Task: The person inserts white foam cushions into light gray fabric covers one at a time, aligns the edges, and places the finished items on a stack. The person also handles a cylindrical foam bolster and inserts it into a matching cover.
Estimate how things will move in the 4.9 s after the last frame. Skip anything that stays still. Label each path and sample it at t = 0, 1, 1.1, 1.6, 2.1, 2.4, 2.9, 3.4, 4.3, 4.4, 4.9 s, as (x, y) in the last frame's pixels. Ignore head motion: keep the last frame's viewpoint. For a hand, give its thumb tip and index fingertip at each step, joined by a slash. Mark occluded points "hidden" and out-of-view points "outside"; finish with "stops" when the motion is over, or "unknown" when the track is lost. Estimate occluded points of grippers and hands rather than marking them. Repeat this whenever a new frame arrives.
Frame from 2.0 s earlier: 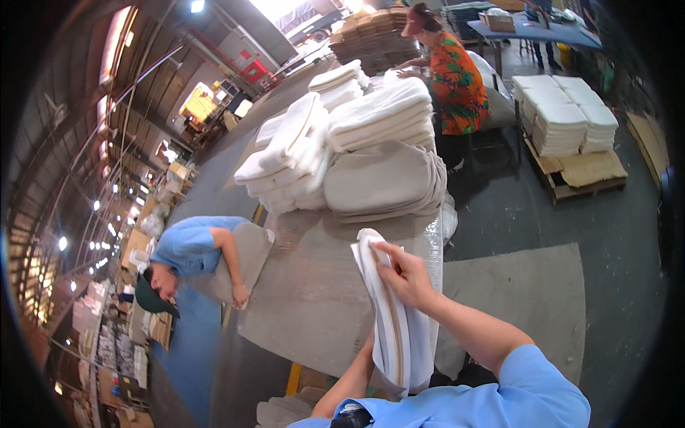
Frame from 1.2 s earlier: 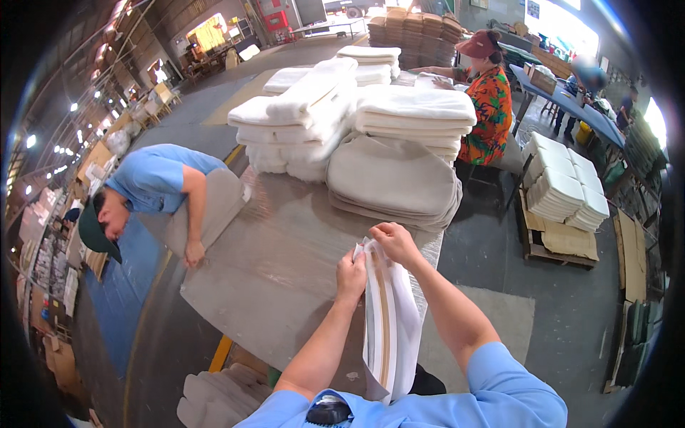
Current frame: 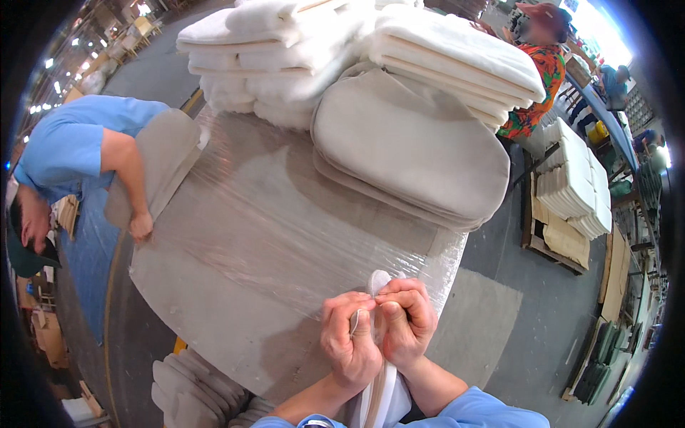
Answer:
white foam cushion in light gray cover: (382, 369) (383, 352) (378, 351) (383, 346) (337, 362) (329, 379) (377, 366) (352, 373) (363, 363) stops
left hand: (367, 309)/(371, 304) (327, 382)/(351, 386) (312, 383)/(343, 389) (291, 365)/(318, 364) (194, 258)/(236, 253) (298, 228)/(340, 244) (367, 260)/(386, 247) (361, 288)/(369, 267) (370, 280)/(369, 274) (369, 282)/(368, 275) (379, 286)/(383, 271)
right hand: (383, 298)/(383, 301) (433, 207)/(420, 216) (427, 201)/(416, 208) (469, 225)/(457, 224) (465, 380)/(452, 384) outside (391, 328)/(421, 294) (375, 311)/(379, 301) (393, 243)/(368, 255) (388, 242)/(366, 260) (374, 236)/(368, 258)

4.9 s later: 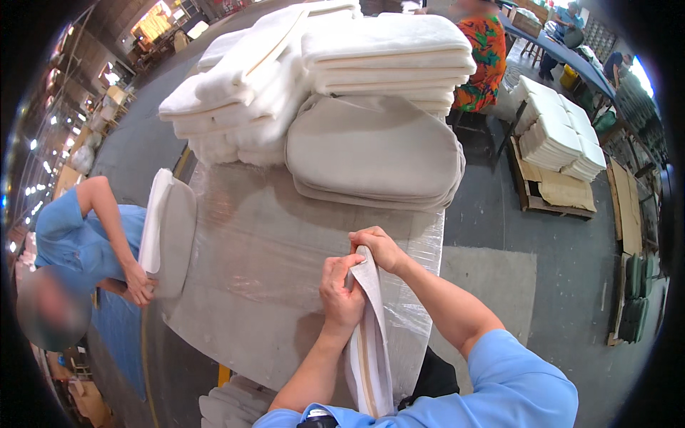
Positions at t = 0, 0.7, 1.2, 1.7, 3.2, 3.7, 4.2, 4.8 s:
white foam cushion in light gray cover: (369, 337) (374, 339) (360, 331) (361, 361) (356, 316) (386, 321) (396, 311) (404, 306)
left hand: (361, 270)/(359, 257) (343, 264)/(342, 257) (327, 268)/(346, 267) (336, 290)/(356, 284) (330, 250)/(344, 230) (398, 245)/(395, 219) (400, 235)/(400, 224) (401, 219)/(407, 210)
right hand: (351, 233)/(353, 253) (348, 242)/(361, 254) (369, 218)/(354, 248) (337, 306)/(335, 299) (402, 205)/(381, 214) (416, 212)/(402, 203) (415, 210)/(401, 216) (435, 207)/(410, 209)

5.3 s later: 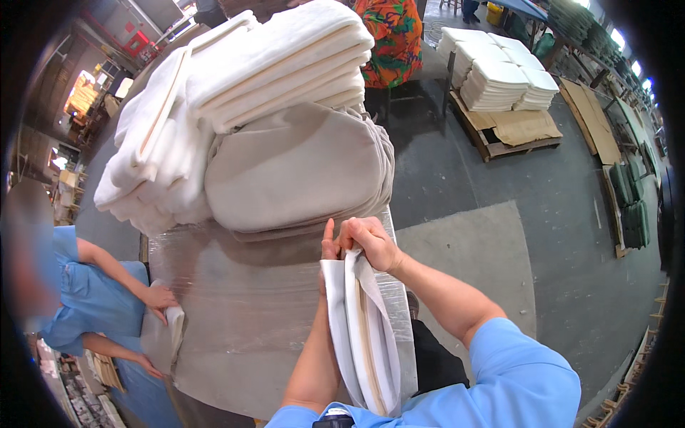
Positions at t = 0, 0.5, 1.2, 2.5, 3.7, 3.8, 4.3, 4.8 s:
white foam cushion in light gray cover: (362, 332) (353, 327) (349, 333) (342, 328) (336, 348) (330, 366) outside outside
left hand: (320, 240)/(332, 220) (311, 165)/(342, 162) (311, 194)/(329, 170) (298, 206)/(312, 196) (324, 264)/(309, 251) (316, 312)/(288, 277) outside outside
right hand: (351, 217)/(349, 249) (391, 192)/(356, 180) (328, 201)/(335, 164) (346, 192)/(324, 189) (336, 227)/(311, 237) (343, 242)/(306, 233) outside/(266, 359) (256, 425)/(254, 415)

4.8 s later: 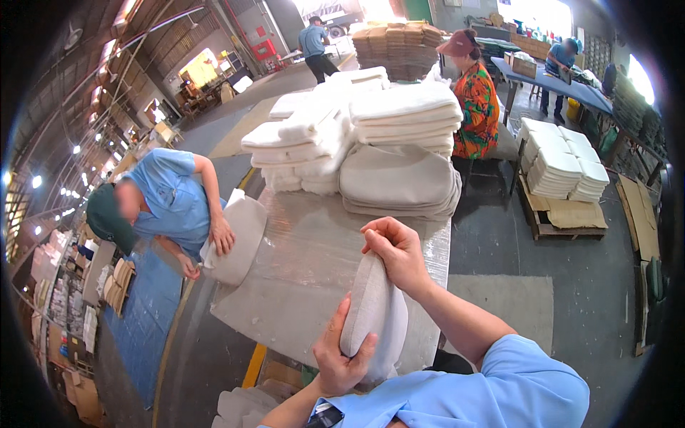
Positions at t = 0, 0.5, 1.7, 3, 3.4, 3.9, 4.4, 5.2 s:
white foam cushion in light gray cover: (375, 319) (386, 323) (395, 333) (384, 317) (340, 360) (363, 353) (411, 311) (396, 313)
left hand: (377, 339)/(345, 304) (374, 250)/(395, 255) (392, 280)/(404, 280) (387, 267)/(392, 268) (265, 354)/(274, 350) (296, 394)/(306, 388) (392, 348)/(385, 328) (373, 240)/(370, 244)
right hand: (368, 231)/(363, 235) (402, 243)/(381, 269) (404, 257)/(376, 276) (403, 290)/(391, 291) (376, 312)/(383, 317) (401, 258)/(385, 278) (419, 224)/(408, 228) (375, 230)/(372, 233)

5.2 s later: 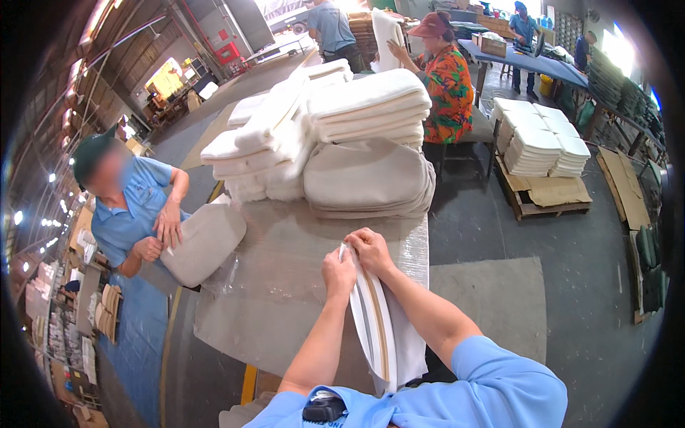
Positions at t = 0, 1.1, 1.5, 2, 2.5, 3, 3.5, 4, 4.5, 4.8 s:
white foam cushion in light gray cover: (380, 321) (381, 295) (384, 301) (388, 303) (370, 285) (351, 266) (351, 278) (371, 299) (369, 308) (368, 300)
left hand: (348, 247)/(346, 251) (359, 257)/(355, 258) (350, 249)/(354, 253) (386, 283)/(402, 292) (359, 260)/(372, 270) (340, 235)/(354, 252) (322, 235)/(343, 249) (320, 221)/(341, 213) (340, 214)/(348, 227) (327, 226)/(351, 232)
right hand: (349, 236)/(347, 240) (371, 251)/(367, 224) (363, 249)/(362, 249) (372, 262)/(370, 266) (364, 270)/(359, 277) (351, 270)/(350, 276) (341, 265)/(338, 272) (346, 250)/(338, 236) (338, 256)/(337, 254) (352, 259)/(346, 246)

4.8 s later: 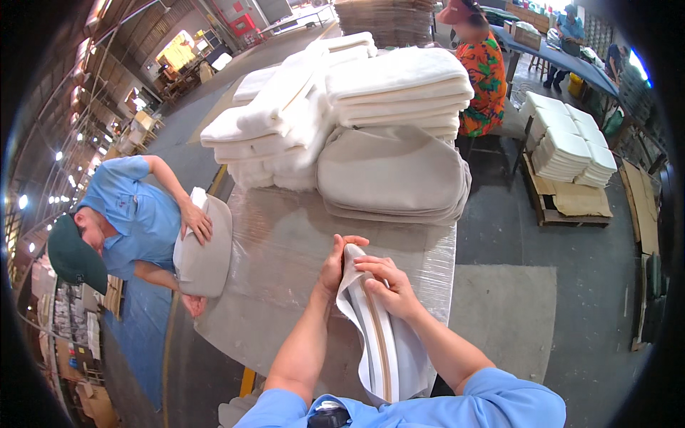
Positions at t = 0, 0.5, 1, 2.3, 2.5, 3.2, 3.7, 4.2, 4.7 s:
white foam cushion in light gray cover: (380, 330) (372, 332) (376, 342) (376, 346) (385, 363) (377, 337) (386, 335) (385, 338) (393, 334)
left hand: (336, 236)/(364, 242) (338, 241)/(349, 247) (324, 245)/(343, 251) (304, 267)/(313, 253) (320, 297)/(324, 280) (249, 395)/(249, 396) (289, 395)/(292, 390) outside outside
right hand: (365, 283)/(358, 266) (415, 278)/(414, 267) (353, 270)/(354, 260) (322, 287)/(322, 281) (332, 298)/(327, 293) (350, 304)/(337, 271) (362, 294)/(348, 261) (357, 299)/(345, 264) (380, 287)/(366, 255)

